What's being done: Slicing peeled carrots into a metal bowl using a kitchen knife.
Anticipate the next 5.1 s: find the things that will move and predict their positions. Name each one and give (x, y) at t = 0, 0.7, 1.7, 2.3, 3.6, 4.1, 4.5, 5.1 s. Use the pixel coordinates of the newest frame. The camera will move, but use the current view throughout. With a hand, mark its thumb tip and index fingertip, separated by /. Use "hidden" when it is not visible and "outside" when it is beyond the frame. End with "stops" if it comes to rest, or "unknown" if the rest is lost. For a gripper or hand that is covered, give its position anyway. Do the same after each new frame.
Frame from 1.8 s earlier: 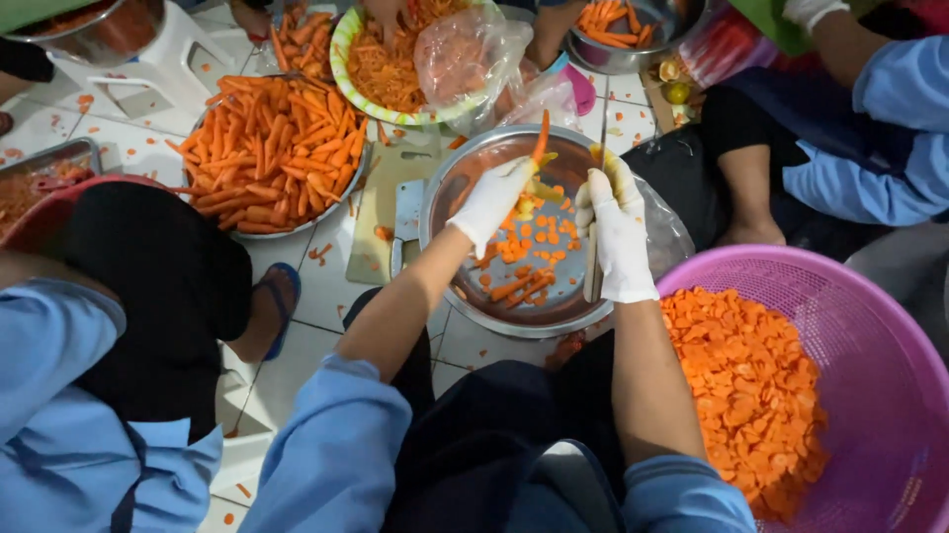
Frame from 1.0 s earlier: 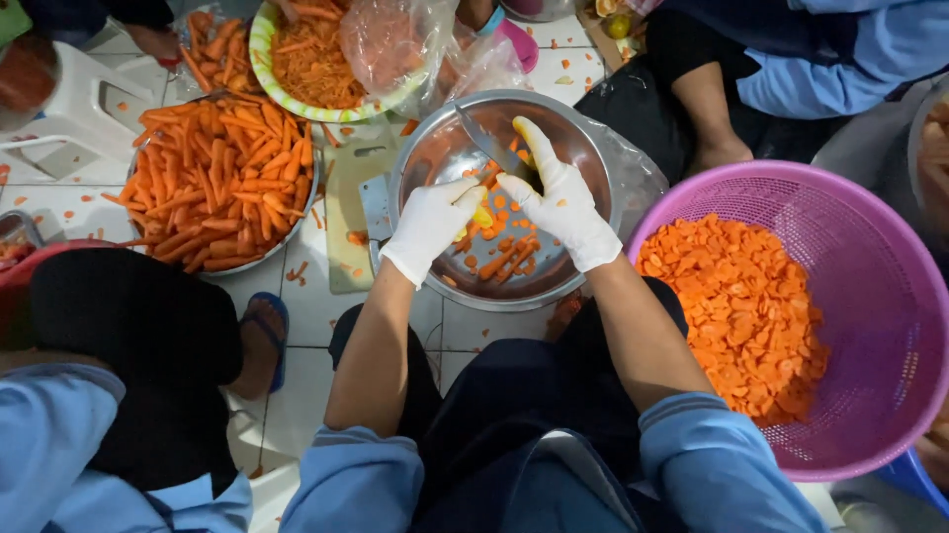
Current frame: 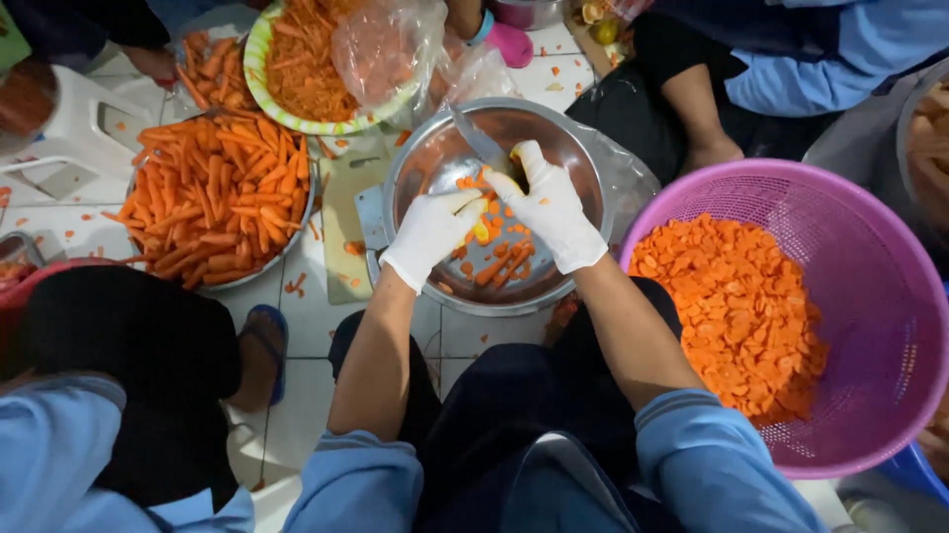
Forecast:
kitchen knife: (488, 148) (486, 156) (487, 158) (485, 163) (483, 167) (484, 171) (487, 151) (477, 157)
right hand: (485, 180)/(508, 158) (488, 189)/(503, 144) (491, 192)/(506, 159) (486, 196)/(498, 148) (488, 199)/(498, 152) (488, 199)/(497, 155) (492, 188)/(504, 162) (482, 197)/(493, 169)

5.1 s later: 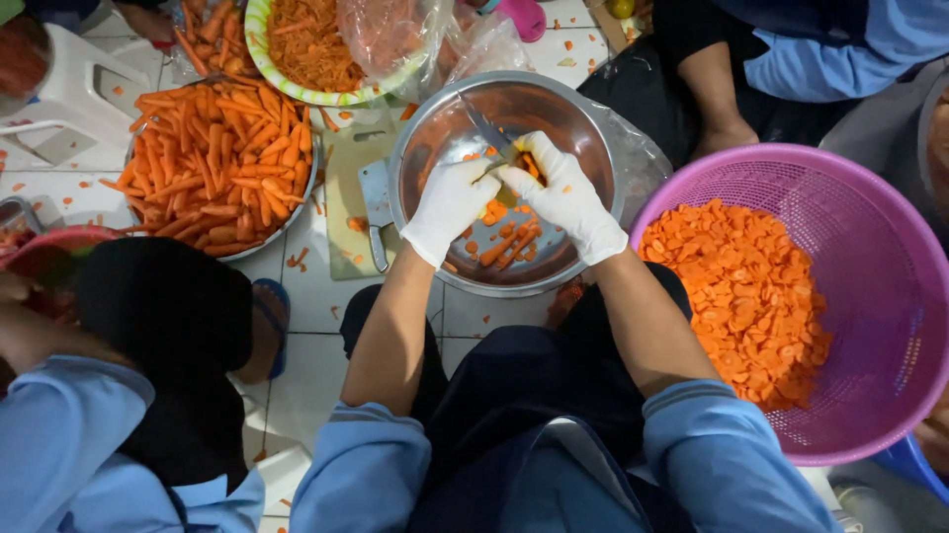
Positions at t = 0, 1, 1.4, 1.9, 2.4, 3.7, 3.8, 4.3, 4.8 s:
left hand: (501, 179)/(497, 183) (492, 160)/(492, 171) (487, 162)/(488, 172) (499, 163)/(492, 160) (477, 153)/(486, 168) (492, 155)/(490, 153) (489, 156)/(485, 156) (501, 151)/(501, 155) (497, 157)/(495, 163)
right hand: (498, 180)/(510, 151) (503, 175)/(518, 146) (502, 187)/(514, 142) (498, 175)/(515, 157) (505, 177)/(516, 125) (498, 179)/(509, 147) (497, 185)/(506, 146) (509, 168)/(519, 151) (495, 186)/(508, 153)

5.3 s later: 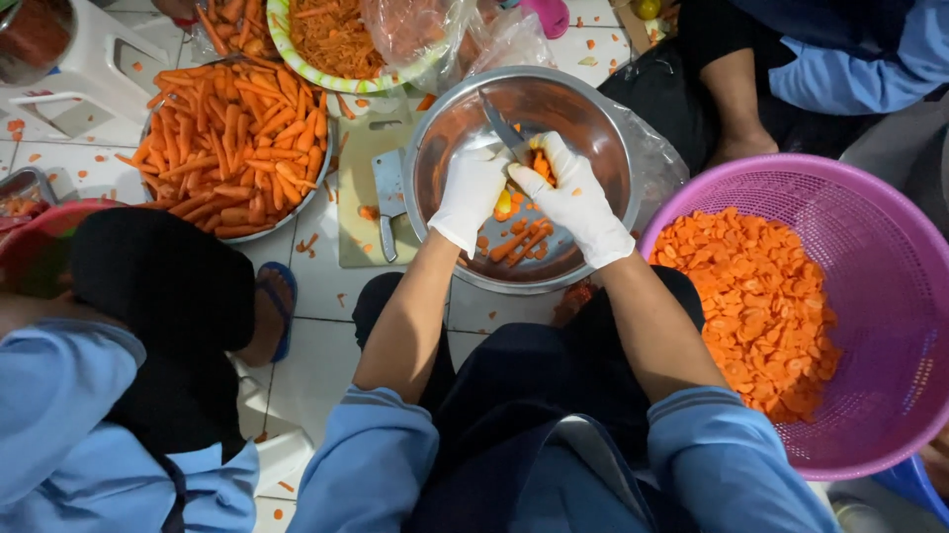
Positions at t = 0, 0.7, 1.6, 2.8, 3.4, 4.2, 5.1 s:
kitchen knife: (509, 135) (513, 123) (508, 132) (502, 139) (495, 138) (511, 121) (515, 162)
left hand: (512, 143)/(515, 149) (517, 148)/(517, 150) (495, 136)/(500, 135) (491, 139)/(494, 144) (486, 145)/(486, 145) (495, 116)/(510, 129) (498, 130)/(505, 150)
right hand: (515, 169)/(526, 150) (516, 168)/(524, 150) (506, 168)/(527, 142) (503, 179)/(519, 148) (502, 179)/(517, 140) (536, 152)/(560, 109) (552, 151)/(552, 120)

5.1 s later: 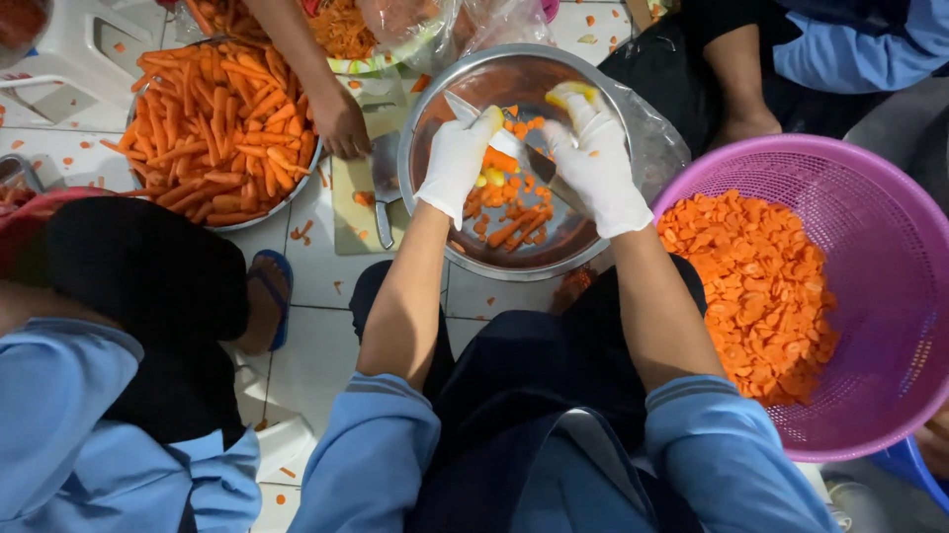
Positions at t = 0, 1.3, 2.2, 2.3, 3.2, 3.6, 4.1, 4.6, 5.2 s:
kitchen knife: (512, 147) (491, 142) (489, 142) (487, 140) (680, 141) (663, 174) (628, 117) (483, 138) (487, 140)
peeled carrot: (500, 158) (493, 120) (488, 123) (486, 122) (487, 116) (482, 121) (482, 120) (495, 132) (502, 132)
left hand: (493, 113)/(500, 134) (460, 113)/(482, 116) (464, 112)/(474, 102) (471, 107)/(479, 108) (456, 92)/(483, 100) (451, 99)/(478, 102) (459, 103)/(485, 100) (463, 119)/(478, 113) (456, 126)/(480, 138)
right hand: (549, 135)/(549, 102) (496, 182)/(513, 109) (492, 183)/(504, 110) (489, 180)/(498, 112) (690, 110)/(676, 112) (675, 124)/(660, 127) (635, 81)/(607, 71) (491, 174)/(507, 120) (495, 176)/(509, 116)

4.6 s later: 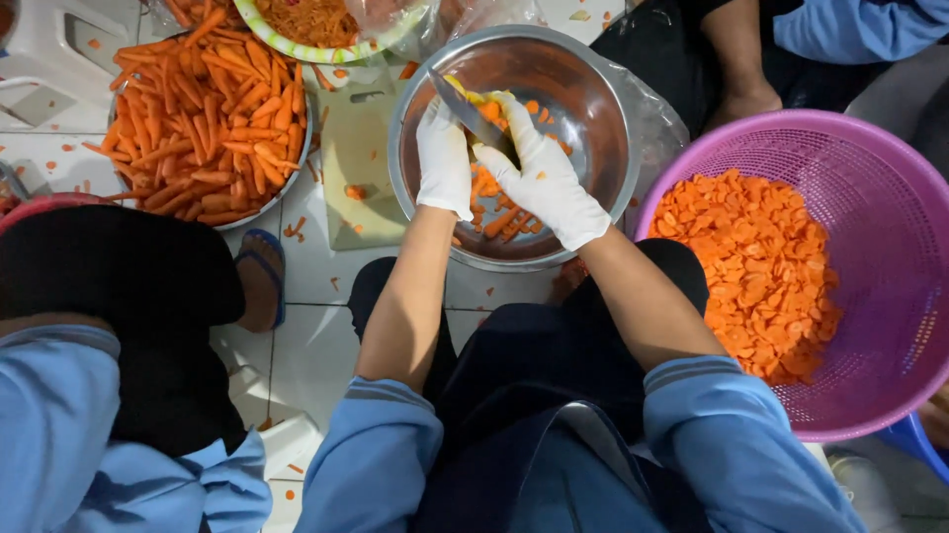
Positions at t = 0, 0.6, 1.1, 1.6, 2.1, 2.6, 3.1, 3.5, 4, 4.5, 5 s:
kitchen knife: (474, 120) (478, 122) (481, 125) (487, 116) (467, 129) (478, 123) (469, 128) (475, 118) (484, 103) (480, 124) (471, 131)
peeled carrot: (488, 113) (495, 112) (495, 119) (505, 124) (491, 125) (500, 122) (494, 126) (497, 117) (502, 111) (497, 120) (493, 126)
left hand: (453, 100)/(469, 93) (446, 108)/(472, 119) (459, 113)/(468, 119) (477, 113)/(483, 131) (476, 113)/(477, 124) (477, 109)/(487, 117) (481, 122)/(476, 131) (485, 119)/(485, 123) (490, 115)/(493, 120) (465, 117)/(472, 127) (469, 114)/(484, 123)
right hand: (484, 159)/(499, 100) (488, 161)/(501, 96) (485, 163)/(501, 99) (485, 146)/(500, 113) (475, 163)/(489, 102) (479, 160)/(499, 116) (473, 166)/(485, 105) (477, 159)/(496, 126) (487, 148)/(502, 128) (494, 163)/(500, 100) (486, 170)/(494, 108)

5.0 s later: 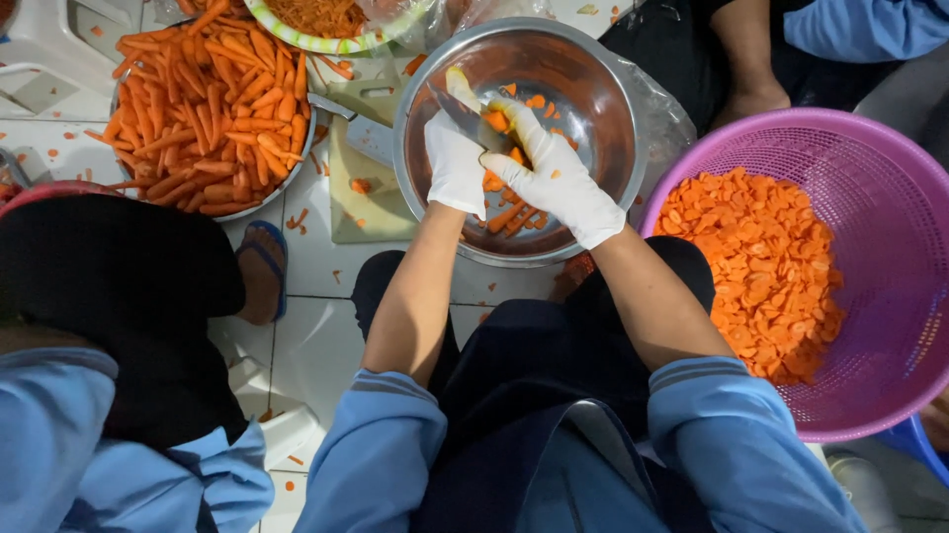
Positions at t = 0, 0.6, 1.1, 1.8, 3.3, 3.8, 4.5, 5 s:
kitchen knife: (473, 124) (473, 120) (477, 115) (481, 113) (501, 82) (473, 118) (472, 119) (483, 116)
left hand: (472, 107)/(486, 116) (474, 96)/(494, 115) (475, 102)/(493, 108) (465, 82)/(495, 113) (480, 113)/(493, 109) (470, 114)/(486, 113) (479, 108)/(496, 109) (469, 105)/(484, 104)
right hand: (488, 164)/(497, 101) (489, 161)/(496, 103) (491, 158)/(499, 106) (497, 151)/(501, 99) (507, 136)/(506, 116) (490, 165)/(500, 99) (489, 166)/(497, 102) (497, 158)/(500, 105)

